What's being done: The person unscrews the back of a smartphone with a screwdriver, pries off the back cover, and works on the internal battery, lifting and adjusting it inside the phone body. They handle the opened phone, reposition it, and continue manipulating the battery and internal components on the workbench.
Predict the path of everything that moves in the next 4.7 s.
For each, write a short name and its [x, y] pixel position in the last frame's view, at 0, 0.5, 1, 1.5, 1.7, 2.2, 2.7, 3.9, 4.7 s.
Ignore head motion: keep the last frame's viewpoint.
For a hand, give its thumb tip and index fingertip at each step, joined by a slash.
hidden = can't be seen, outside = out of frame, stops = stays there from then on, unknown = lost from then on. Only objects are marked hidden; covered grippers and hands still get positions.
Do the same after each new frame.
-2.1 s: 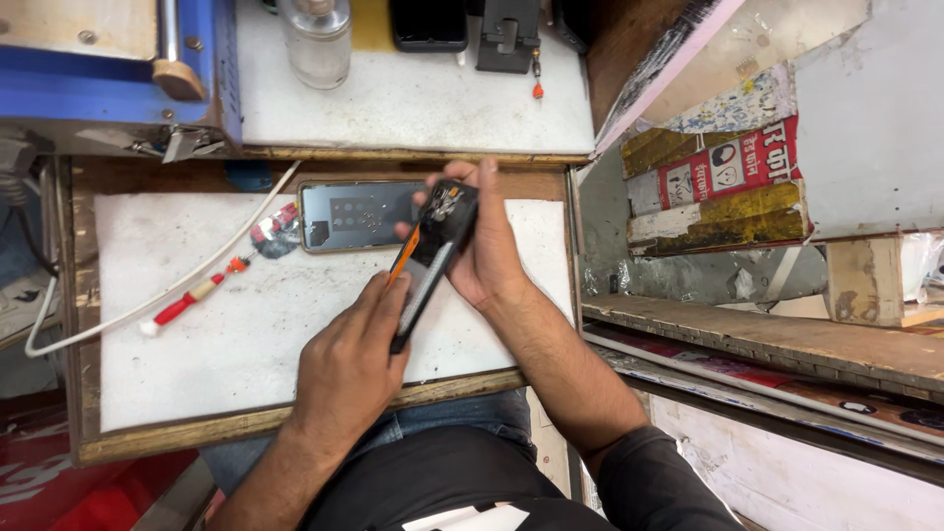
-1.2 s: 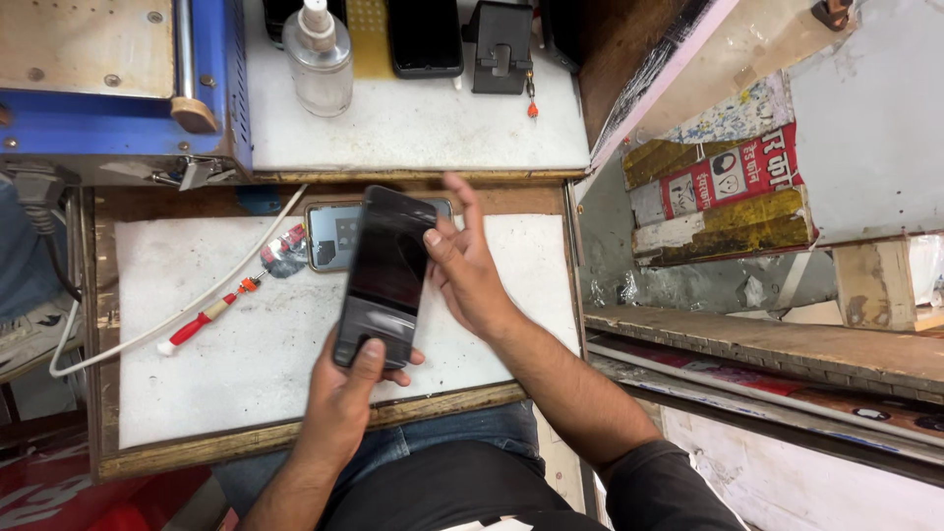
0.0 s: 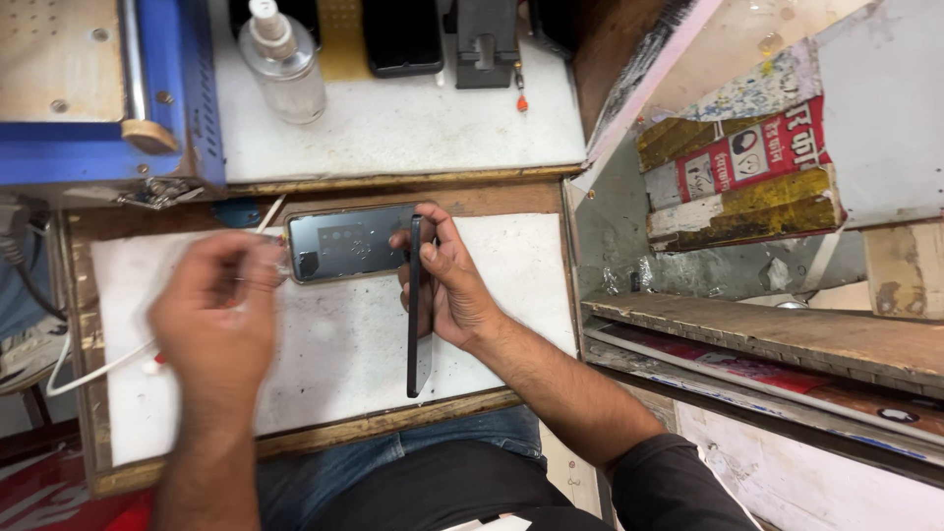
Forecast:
black smartphone with orange-tabbed battery: [419, 305] [408, 307] [411, 306] [414, 305] [412, 313] [412, 302] [415, 298] [422, 291] [373, 280]
small black SIM tray: hidden hidden hidden hidden hidden hidden hidden [367, 241] [337, 244]
small thin metal tool: [254, 274] [379, 260] [385, 269] [389, 266] [394, 259] [291, 230] [161, 193] stops
left hand: [269, 243]/[258, 240] [392, 260]/[386, 237] [395, 267]/[387, 245] [397, 267]/[388, 247] [395, 267]/[396, 253] [201, 209]/[175, 216] [366, 244]/[367, 241] [369, 231]/[375, 214] [326, 314]/[309, 301]
right hand: [427, 249]/[418, 212] [416, 259]/[424, 212] [413, 266]/[433, 216] [414, 267]/[438, 220] [419, 269]/[427, 220] [412, 245]/[415, 211] [403, 241]/[413, 205] [411, 227]/[418, 198] [423, 270]/[435, 242]

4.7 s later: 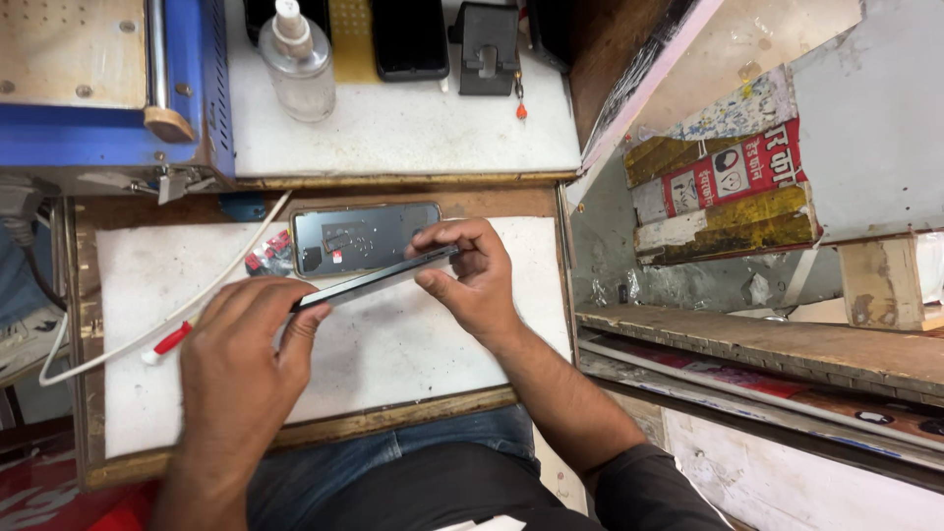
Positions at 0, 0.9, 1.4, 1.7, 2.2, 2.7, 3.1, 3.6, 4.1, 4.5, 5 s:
black smartphone with orange-tabbed battery: [375, 277] [289, 257] [302, 252] [308, 256] [351, 265] [390, 282] [403, 291] [412, 299] [422, 304] [431, 303] [427, 311]
black phone rear frame: [375, 280] [289, 251] hidden hidden hidden hidden hidden hidden hidden hidden hidden
left hand: [328, 309]/[311, 296] [329, 275]/[240, 215] [347, 268]/[255, 203] [359, 273]/[263, 206] [392, 289]/[319, 212] [427, 316]/[348, 228] [419, 317]/[365, 246] [422, 317]/[385, 261] [432, 323]/[419, 276] [434, 321]/[429, 272] [438, 331]/[466, 295]
right hand: [423, 268]/[435, 242] [388, 321]/[367, 292] [385, 326]/[368, 295] [390, 322]/[374, 284] [401, 302]/[398, 253] [441, 281]/[429, 259] [463, 301]/[446, 279] [478, 323]/[451, 290] [475, 319]/[444, 284] [471, 308]/[464, 291] [493, 322]/[488, 312]

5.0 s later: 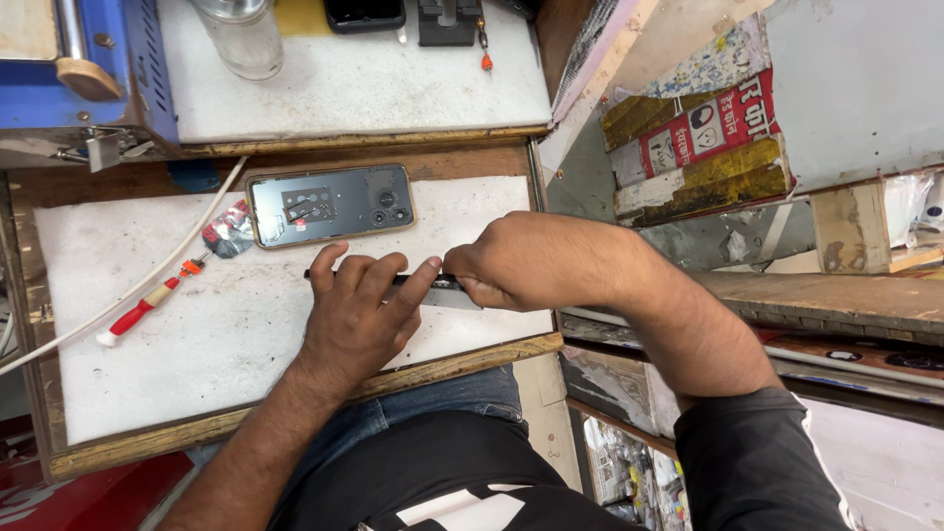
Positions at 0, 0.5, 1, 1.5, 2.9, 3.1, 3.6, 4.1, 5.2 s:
black smartphone with orange-tabbed battery: [401, 280] [348, 268] [331, 294] [354, 265] [350, 259] [339, 252] [333, 241] [337, 233] [366, 259]
black phone rear frame: hidden [348, 266] [331, 294] [354, 265] [348, 259] [338, 252] [331, 241] [336, 231] [364, 259]
left hand: [416, 301]/[441, 262] [361, 287]/[251, 211] [303, 299]/[258, 198] [346, 281]/[300, 220] [320, 302]/[324, 232] [320, 301]/[319, 235] [327, 278]/[309, 217] [330, 269]/[312, 223] [360, 292]/[331, 295]
right hand: [469, 286]/[464, 277] [449, 308]/[428, 290] [386, 258]/[351, 226] [388, 240]/[363, 214] [337, 313]/[359, 193] [327, 310]/[354, 193] [316, 306]/[344, 199] [313, 316]/[349, 204] [360, 313]/[388, 216]

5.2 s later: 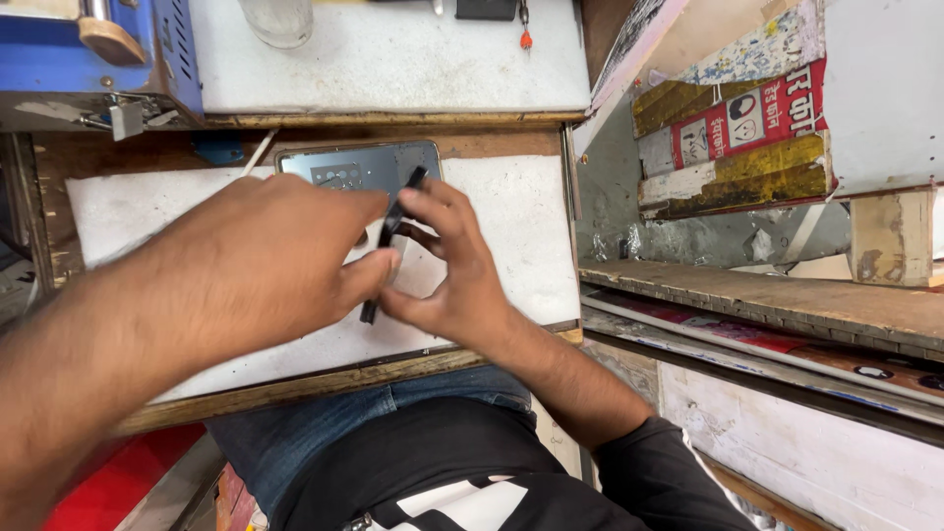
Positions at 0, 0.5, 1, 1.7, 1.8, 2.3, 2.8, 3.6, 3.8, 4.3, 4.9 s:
black smartphone with orange-tabbed battery: [389, 242] [431, 235] [452, 222] [460, 229] [460, 230] [462, 244] [458, 252] [456, 257] [455, 256] stops
black phone rear frame: [388, 242] [428, 235] [449, 220] [454, 222] [454, 223] [444, 226] [440, 228] [438, 228] [437, 226] [436, 225] [442, 238]
left hand: [382, 278]/[352, 278] [323, 357]/[328, 329] [427, 284]/[434, 220] [442, 274]/[430, 217] [447, 257]/[430, 202] [443, 249]/[435, 199] [443, 250]/[434, 197] [440, 243]/[438, 194] [438, 239]/[439, 191] [436, 238]/[437, 188] [421, 219]/[415, 178]
right hand: [379, 295]/[414, 199] [423, 267]/[471, 179] [450, 247]/[487, 196] [472, 231]/[480, 205] [475, 233]/[477, 206] [488, 234]/[469, 196] [496, 235]/[467, 195] [501, 227]/[472, 200] [503, 223]/[475, 199] [501, 218]/[473, 196] [503, 185]/[474, 159]

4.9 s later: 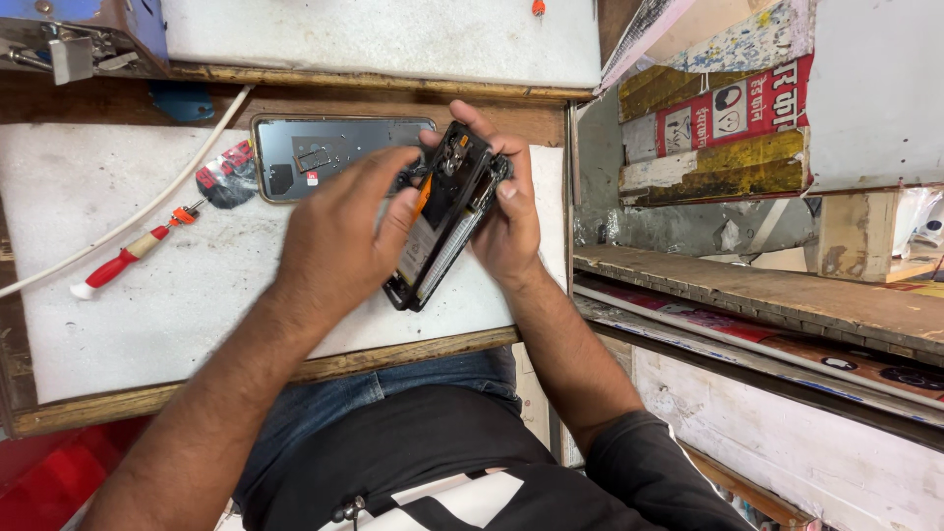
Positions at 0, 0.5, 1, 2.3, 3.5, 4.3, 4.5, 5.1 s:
black smartphone with orange-tabbed battery: [450, 229] [461, 229] [427, 222] [389, 199] [407, 239] [415, 256] [409, 262] [396, 274]
black phone rear frame: [437, 217] [463, 228] [427, 222] [414, 191] [407, 238] [412, 243] [402, 230] [396, 228]
left hand: [414, 195]/[409, 150] [397, 247]/[398, 239] [373, 210]/[437, 187] [430, 268]/[353, 150] [343, 223]/[436, 233] [379, 303]/[370, 222] [359, 275]/[366, 227] [344, 259]/[354, 217]
right hand: [506, 162]/[475, 132] [516, 130]/[487, 140] [504, 146]/[481, 95] [432, 270]/[431, 215] [451, 185]/[435, 163] [508, 217]/[496, 201] [475, 230]/[478, 205] [435, 257]/[434, 238]

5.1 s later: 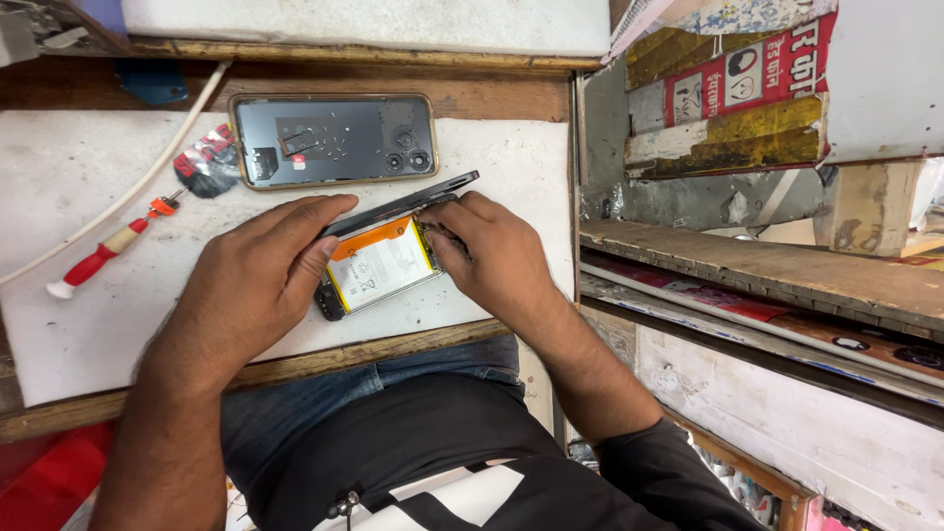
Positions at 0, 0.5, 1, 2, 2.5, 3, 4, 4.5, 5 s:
black smartphone with orange-tabbed battery: [392, 258] [393, 257] [391, 256] [398, 248] [388, 256] [388, 256] [435, 221] [474, 219] [440, 200]
black phone rear frame: [391, 211] [395, 206] [393, 206] [394, 211] [396, 209] [358, 181] [320, 142] stops
left hand: [337, 245]/[346, 199] [342, 242]/[345, 199] [341, 239]/[347, 192] [337, 253]/[348, 201] [336, 246]/[348, 202] [295, 167]/[308, 139] [422, 294]/[378, 247] [160, 242]/[123, 209] [151, 251]/[113, 222]
right hand: [433, 239]/[431, 220] [427, 233]/[427, 216] [455, 257]/[441, 271] [339, 314]/[351, 311] [461, 244]/[444, 261] [533, 212]/[521, 210] [472, 228]/[465, 179] [511, 211]/[471, 189] [477, 199]/[450, 169]

